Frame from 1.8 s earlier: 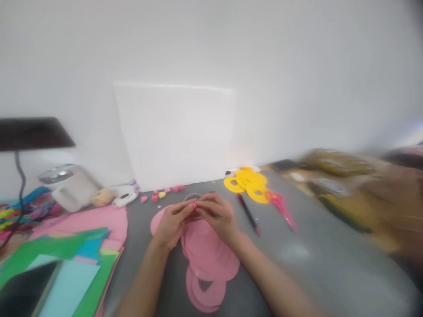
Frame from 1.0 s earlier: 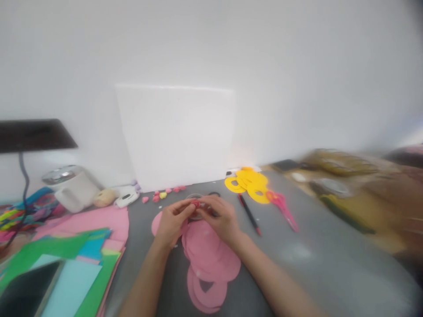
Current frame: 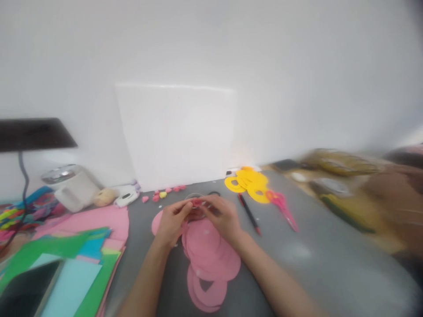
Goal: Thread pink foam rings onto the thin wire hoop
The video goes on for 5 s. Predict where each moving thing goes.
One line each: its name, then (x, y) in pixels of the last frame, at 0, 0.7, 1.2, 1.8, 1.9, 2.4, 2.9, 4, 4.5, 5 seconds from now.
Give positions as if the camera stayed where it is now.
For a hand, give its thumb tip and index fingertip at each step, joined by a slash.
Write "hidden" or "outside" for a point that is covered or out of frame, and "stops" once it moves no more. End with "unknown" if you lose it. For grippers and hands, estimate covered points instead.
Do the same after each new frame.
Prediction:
small rolled pink flower: (196, 203) (194, 203) (192, 201) (192, 201) (193, 200) (196, 203) (193, 201) (190, 187) stops
left hand: (195, 204)/(199, 199) (194, 205)/(195, 201) (194, 204)/(193, 199) (192, 204)/(192, 197) (193, 203)/(192, 197) (195, 206)/(195, 196) (190, 203)/(188, 192) (164, 199)/(165, 193) (166, 196)/(170, 196) (145, 197)/(151, 194)
right hand: (203, 206)/(198, 202) (201, 208)/(194, 202) (201, 209)/(193, 202) (204, 205)/(198, 194) (204, 206)/(198, 195) (200, 211)/(197, 194) (199, 205)/(196, 190) (193, 189)/(193, 183) (217, 223)/(217, 227) (205, 255)/(198, 242)

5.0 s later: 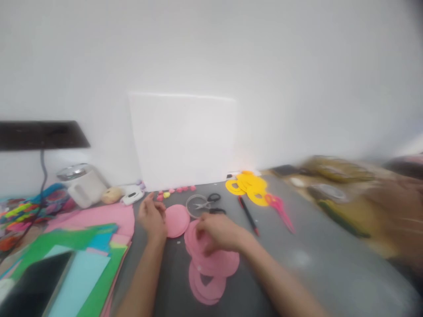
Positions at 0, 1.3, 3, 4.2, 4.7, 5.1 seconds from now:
pink spiral-cut strip: (201, 238) (190, 201) (156, 214) (195, 214) (191, 218) (192, 218)
left hand: (152, 195)/(156, 193) (173, 194)/(174, 195) (172, 198)/(171, 196) (193, 203)/(192, 200) (190, 200)/(188, 201) (190, 200)/(187, 201)
right hand: (206, 252)/(199, 240) (201, 198)/(193, 199) (195, 220)/(193, 222) (202, 197)/(197, 198) (200, 203)/(193, 201) (201, 199)/(195, 198)

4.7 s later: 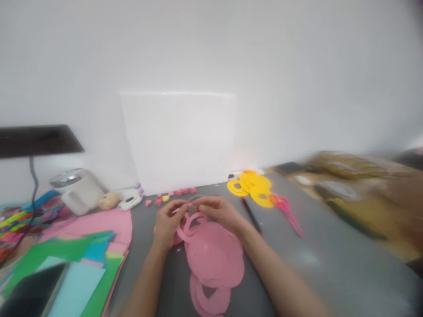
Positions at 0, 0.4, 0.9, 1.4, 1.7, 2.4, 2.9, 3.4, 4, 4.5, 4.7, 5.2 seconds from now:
pink spiral-cut strip: (191, 225) (191, 224) (191, 225) (191, 227) (191, 227) (193, 226) (195, 229) (201, 239) (202, 240) (200, 231) stops
left hand: (190, 205)/(188, 206) (190, 204)/(187, 206) (191, 206)/(187, 211) (192, 206)/(188, 210) (192, 206)/(189, 210) (191, 206)/(190, 209) (193, 207)/(193, 203) (194, 210)/(200, 211) (195, 211)/(201, 211) (191, 206)/(194, 206) (193, 207)/(194, 213) (192, 207)/(194, 217)
right hand: (200, 208)/(192, 206) (201, 203)/(194, 202) (199, 206)/(194, 203) (200, 206)/(194, 205) (199, 207)/(194, 205) (199, 203)/(193, 208) (199, 205)/(195, 210) (195, 211)/(195, 220) (196, 211)/(195, 218) (200, 207)/(197, 211) (202, 203)/(198, 207) (203, 203)/(200, 201)

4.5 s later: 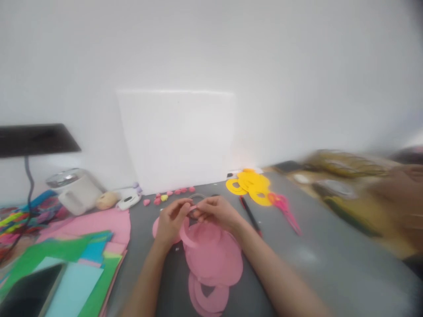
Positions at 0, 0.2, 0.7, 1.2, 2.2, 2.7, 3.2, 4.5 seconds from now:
left hand: (189, 205)/(193, 205) (192, 206)/(193, 212) (191, 206)/(192, 216) (190, 206)/(192, 217) (191, 207)/(193, 212) (192, 207)/(193, 211) (190, 206)/(190, 208) (190, 205)/(191, 207)
right hand: (198, 206)/(195, 210) (200, 202)/(197, 206) (201, 202)/(198, 200) (202, 202)/(198, 195) (201, 204)/(203, 198) (199, 207)/(206, 208) (201, 205)/(202, 202) (202, 203)/(206, 202)

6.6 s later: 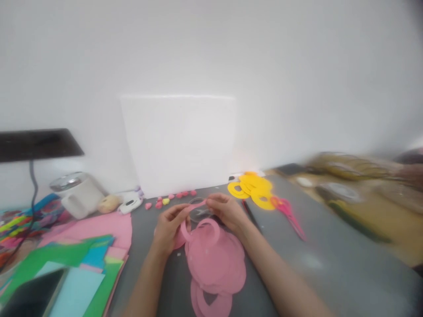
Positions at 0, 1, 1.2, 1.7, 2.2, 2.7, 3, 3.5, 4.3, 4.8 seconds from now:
pink spiral-cut strip: (200, 230) (193, 226) (194, 224) (192, 220) (193, 219) (194, 219) (195, 220) (193, 219) (194, 218) (197, 218)

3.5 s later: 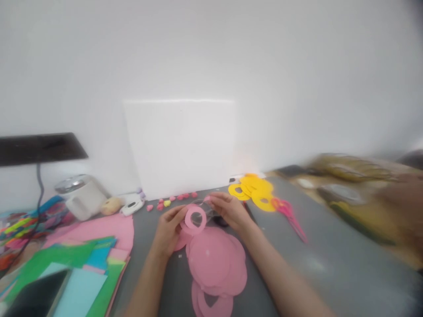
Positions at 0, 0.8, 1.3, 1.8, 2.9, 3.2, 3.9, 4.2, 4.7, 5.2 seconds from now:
pink spiral-cut strip: (194, 220) (196, 219) (198, 219) (201, 221) (201, 224) (202, 224) (199, 223) (202, 224) (195, 223) (196, 222)
left hand: (188, 209)/(190, 205) (188, 210)/(191, 206) (190, 211)/(192, 205) (195, 215)/(196, 206) (194, 214)/(196, 207) (195, 214)/(196, 211) (196, 218)/(197, 207) (196, 217)/(199, 217) (196, 221)/(195, 212) (197, 222)/(197, 217)
right hand: (212, 199)/(211, 196) (212, 200)/(211, 196) (210, 200)/(209, 198) (209, 203)/(212, 202) (207, 203)/(205, 202) (207, 204)/(207, 202) (209, 203)/(207, 199) (206, 207)/(210, 205) (208, 203)/(208, 200) (208, 204)/(213, 203)

